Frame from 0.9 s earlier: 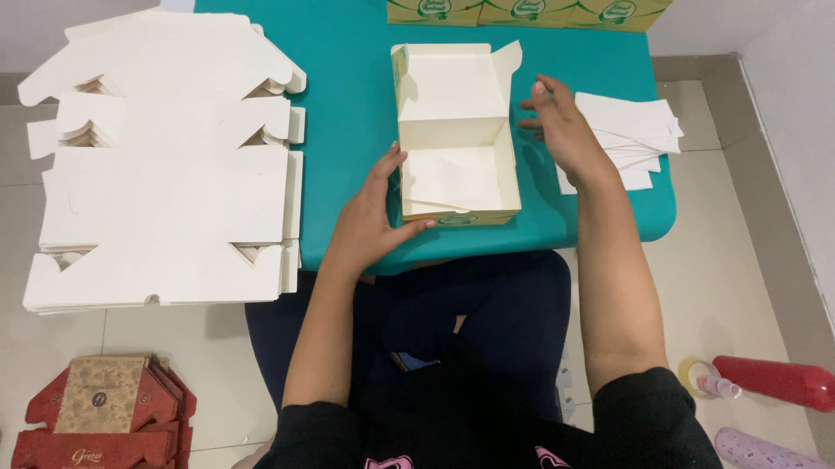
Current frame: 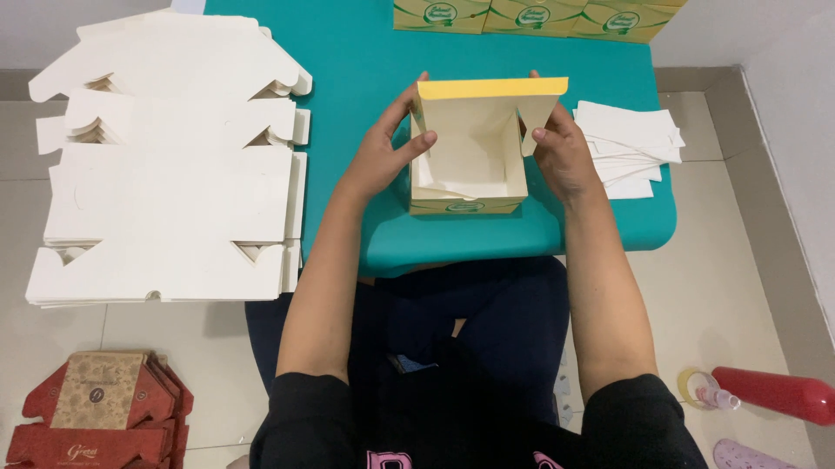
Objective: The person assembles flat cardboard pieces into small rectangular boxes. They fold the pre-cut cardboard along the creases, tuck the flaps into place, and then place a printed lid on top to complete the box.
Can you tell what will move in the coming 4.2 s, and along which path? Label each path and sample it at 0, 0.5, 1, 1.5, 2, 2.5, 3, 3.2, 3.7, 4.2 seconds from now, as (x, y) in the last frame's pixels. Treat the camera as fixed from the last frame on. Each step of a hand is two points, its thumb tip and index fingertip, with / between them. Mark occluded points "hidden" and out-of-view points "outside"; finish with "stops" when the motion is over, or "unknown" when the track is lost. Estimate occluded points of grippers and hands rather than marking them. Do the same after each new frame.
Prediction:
yellow-green snack box: (470, 150) (470, 153) (472, 152) (471, 151) (471, 148) (469, 133) stops
left hand: (435, 132)/(425, 79) (423, 135)/(417, 89) (417, 136)/(414, 91) (420, 136)/(414, 94) (413, 134)/(412, 90) (423, 166)/(423, 119) (437, 166)/(426, 131) (436, 171)/(427, 133) (411, 165)/(408, 92) (413, 168)/(405, 95)
right hand: (531, 130)/(531, 81) (525, 145)/(531, 95) (526, 146)/(527, 98) (524, 146)/(526, 99) (530, 140)/(543, 101) (512, 161)/(518, 116) (510, 157)/(500, 140) (509, 157)/(496, 142) (525, 158)/(528, 102) (519, 173)/(524, 98)

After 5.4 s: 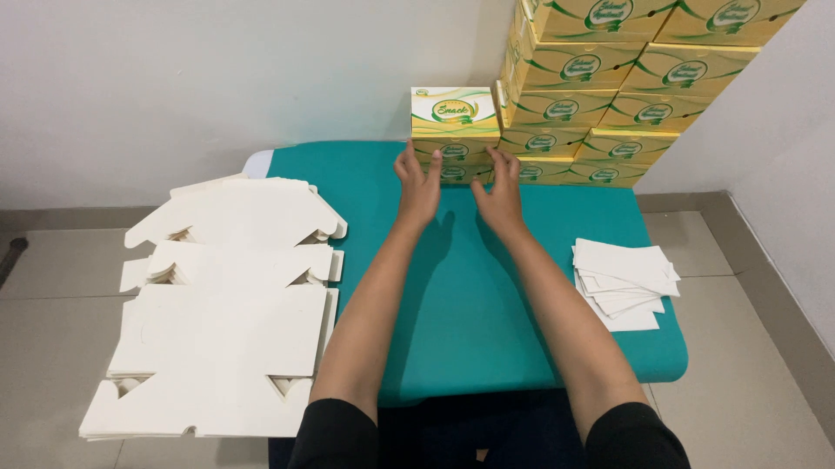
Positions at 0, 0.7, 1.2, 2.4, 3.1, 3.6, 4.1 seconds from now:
flat white die-cut box blank: (224, 300) (224, 300) (224, 300) (223, 316) (199, 355) (359, 321) (525, 302)
left hand: (439, 151)/(411, 144) (425, 199)/(399, 176) (172, 366)/(166, 338) (148, 412)/(157, 387) (63, 433)/(76, 410) outside/(319, 468) (292, 434)/(332, 412)
right hand: (476, 180)/(487, 149) (462, 228)/(472, 188) (318, 431)/(304, 378) (291, 399)/(291, 389) (253, 437)/(227, 428) (492, 363)/(475, 351) (620, 393)/(607, 395)

